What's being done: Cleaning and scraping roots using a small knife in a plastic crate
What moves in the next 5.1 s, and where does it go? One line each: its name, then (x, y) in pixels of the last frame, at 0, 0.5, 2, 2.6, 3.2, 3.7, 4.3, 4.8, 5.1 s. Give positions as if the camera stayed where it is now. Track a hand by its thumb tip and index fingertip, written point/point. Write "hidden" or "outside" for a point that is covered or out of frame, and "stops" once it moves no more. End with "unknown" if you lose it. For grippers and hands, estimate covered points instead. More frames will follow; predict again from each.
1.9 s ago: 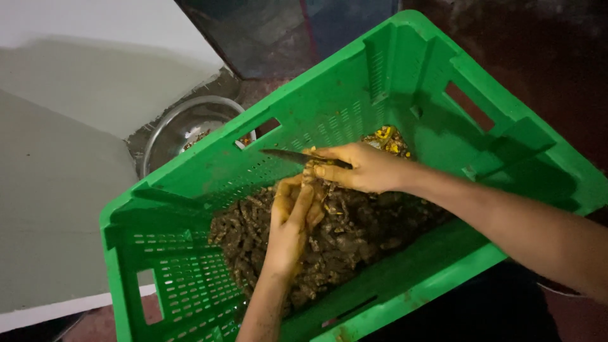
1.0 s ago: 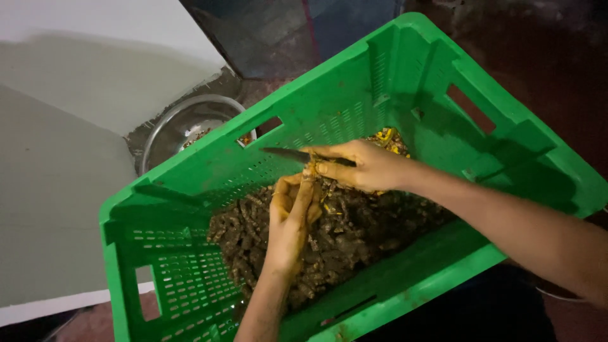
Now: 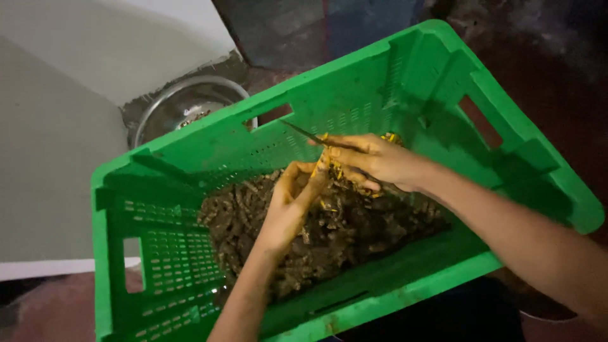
small dark-handled knife: (321, 142) (313, 165) (309, 160) (320, 140) (320, 145) (325, 143) (332, 141) (317, 164) (317, 167)
turmeric root: (323, 163) (314, 162) (311, 154) (318, 162) (320, 157) (321, 160) (318, 156) (318, 158) (316, 164)
left hand: (323, 174)/(323, 174) (313, 173)/(313, 165) (319, 171)/(308, 146) (320, 176)/(317, 160) (320, 175)/(318, 163) (322, 176)/(318, 165) (318, 174)/(309, 161) stops
right hand: (338, 155)/(321, 149) (323, 176)/(325, 145) (317, 173)/(314, 128) (330, 154)/(316, 127) (328, 158)/(325, 126) (340, 160)/(332, 136) (334, 149)/(322, 135) (331, 173)/(310, 133) (333, 179)/(312, 144)

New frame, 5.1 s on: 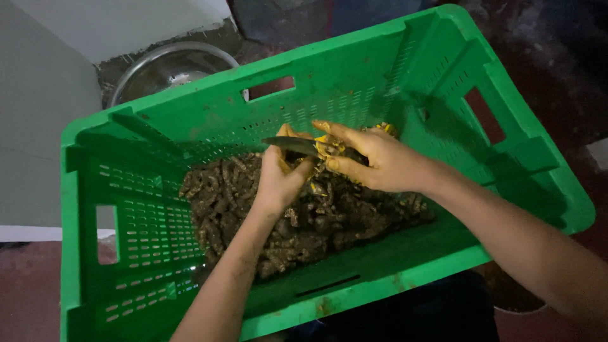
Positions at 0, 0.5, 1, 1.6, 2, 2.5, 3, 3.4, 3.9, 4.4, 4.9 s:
small dark-handled knife: (317, 149) (317, 139) (356, 125) (352, 124) (325, 109) (316, 141) (324, 120) (314, 143) (316, 141) (317, 143) (314, 127)
turmeric root: (313, 147) (313, 150) (308, 137) (308, 136) (310, 129) (318, 122) (322, 127) (320, 124) (320, 125) (323, 127) (315, 123)
left hand: (315, 156)/(305, 143) (324, 160)/(313, 150) (321, 149)/(305, 140) (320, 148)/(306, 135) (306, 141)/(312, 125) (314, 149)/(318, 125) (316, 147)/(320, 131) (315, 150)/(315, 125) (315, 152)/(314, 130) (315, 152)/(324, 151) (317, 152)/(310, 133)
right hand: (333, 162)/(314, 125) (332, 153)/(323, 137) (345, 132)/(357, 133) (364, 147)/(358, 104) (343, 118)/(337, 109) (327, 149)/(327, 85) (341, 133)/(333, 96) (328, 158)/(334, 96) (325, 156)/(324, 91) (325, 155)/(328, 96) (325, 145)/(329, 103)

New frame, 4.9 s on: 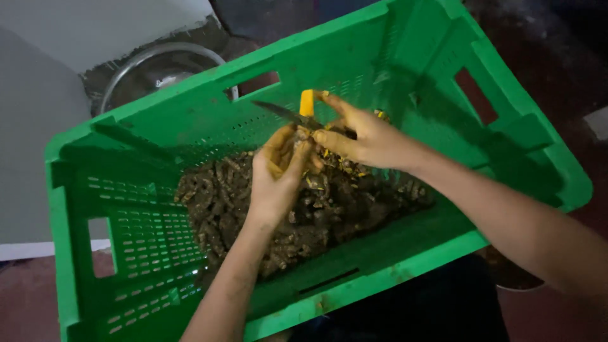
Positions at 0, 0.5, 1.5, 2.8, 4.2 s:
small dark-handled knife: (304, 122) (304, 130) (319, 105) (324, 102) (298, 130)
turmeric root: (305, 118) (308, 115) (297, 132) (298, 124) (299, 117)
left hand: (309, 148)/(301, 128) (312, 146)/(312, 135) (290, 139)/(304, 143) (298, 144)/(297, 132) (296, 142)/(289, 131)
right hand: (315, 141)/(319, 95) (321, 144)/(313, 110) (329, 111)/(331, 91) (329, 111)/(332, 73) (317, 146)/(316, 99)

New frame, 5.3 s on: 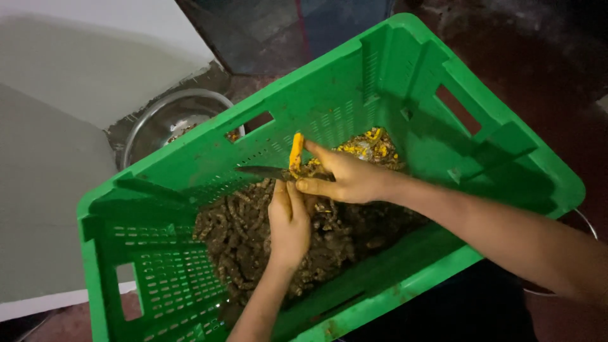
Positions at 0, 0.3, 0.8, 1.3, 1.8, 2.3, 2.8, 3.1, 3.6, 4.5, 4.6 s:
small dark-handled knife: (289, 175) (301, 130) (293, 184) (298, 167) (325, 119) (320, 137) (296, 174) (315, 130) (297, 172) (305, 178) (309, 165)
turmeric root: (295, 161) (292, 167) (298, 162) (294, 168) (301, 165) (315, 166) (299, 153) (303, 160) (295, 157) (302, 160) (300, 161)
left hand: (290, 187)/(294, 171) (286, 189)/(307, 184) (286, 185)/(304, 208) (279, 180)/(306, 199) (290, 178)/(312, 186) (316, 184)/(333, 186) (299, 181)/(316, 182) (302, 180)/(322, 187) (297, 183)/(306, 184) (304, 187)/(321, 205) (301, 181)/(321, 201)
right hand: (299, 190)/(294, 144) (312, 144)/(316, 115) (304, 198)/(298, 147) (312, 180)/(313, 138) (335, 133)/(338, 105) (310, 151)/(310, 141) (309, 182)/(310, 167) (328, 144)/(330, 137) (309, 178)/(323, 164) (319, 182)/(327, 167) (315, 175)/(329, 159)

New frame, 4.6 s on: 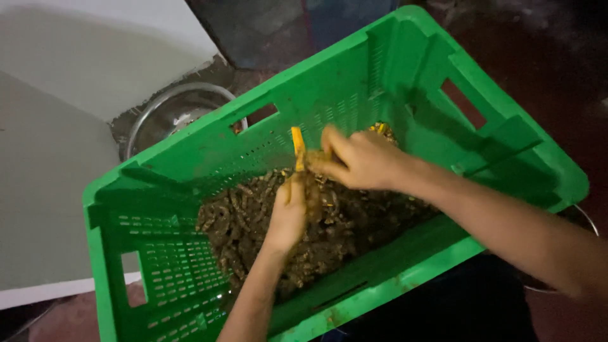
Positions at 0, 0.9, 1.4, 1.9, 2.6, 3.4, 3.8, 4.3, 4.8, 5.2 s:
small dark-handled knife: (309, 159) (293, 165) (315, 136) (302, 145) (296, 167) (300, 162) (311, 142) (298, 164) (317, 144) (309, 157)
turmeric root: (300, 155) (289, 147) (291, 151) (304, 170) (299, 161) (297, 176) (294, 172) (299, 167) (307, 175) (309, 169)
left hand: (301, 175)/(321, 196) (293, 168)/(298, 187) (298, 166)/(317, 176) (299, 188)/(306, 174) (295, 166)/(306, 157) (294, 167)/(289, 171) (289, 166)/(286, 173) (295, 166)/(300, 163) (299, 166)/(315, 168) (301, 166)/(314, 177)
right hand: (315, 169)/(329, 153) (304, 170)/(319, 144) (311, 149)/(319, 141) (315, 181)/(320, 156) (317, 176)/(324, 157) (315, 164)/(321, 150) (320, 151)/(330, 143) (312, 174)/(320, 155) (330, 157)/(341, 144) (324, 165)/(334, 152)

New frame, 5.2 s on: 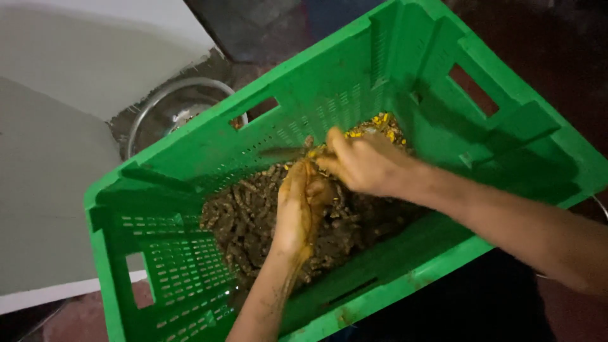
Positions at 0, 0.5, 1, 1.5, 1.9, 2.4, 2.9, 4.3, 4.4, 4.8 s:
small dark-handled knife: (308, 153) (302, 163) (318, 130) (306, 148) (319, 124) (302, 161) (337, 118) (323, 137) (337, 112) (314, 165)
turmeric root: (308, 166) (307, 158) (304, 161) (303, 163) (299, 157) (303, 163) (307, 167) (309, 166) (310, 168) (311, 161)
left hand: (299, 164)/(313, 175) (310, 173)/(318, 179) (305, 166)/(304, 159) (299, 161)/(311, 169) (298, 154)/(305, 162) (300, 164)/(311, 175) (297, 160)/(313, 180) (302, 175)/(320, 188) (303, 178)/(323, 192) (301, 166)/(306, 175)
right hand: (323, 161)/(333, 146) (319, 171)/(331, 155) (332, 138)/(344, 128) (326, 150)/(338, 127) (330, 132)/(341, 125) (318, 167)/(326, 149) (347, 127)/(358, 107) (338, 140)/(346, 125) (352, 114)/(362, 102) (333, 174)/(343, 152)

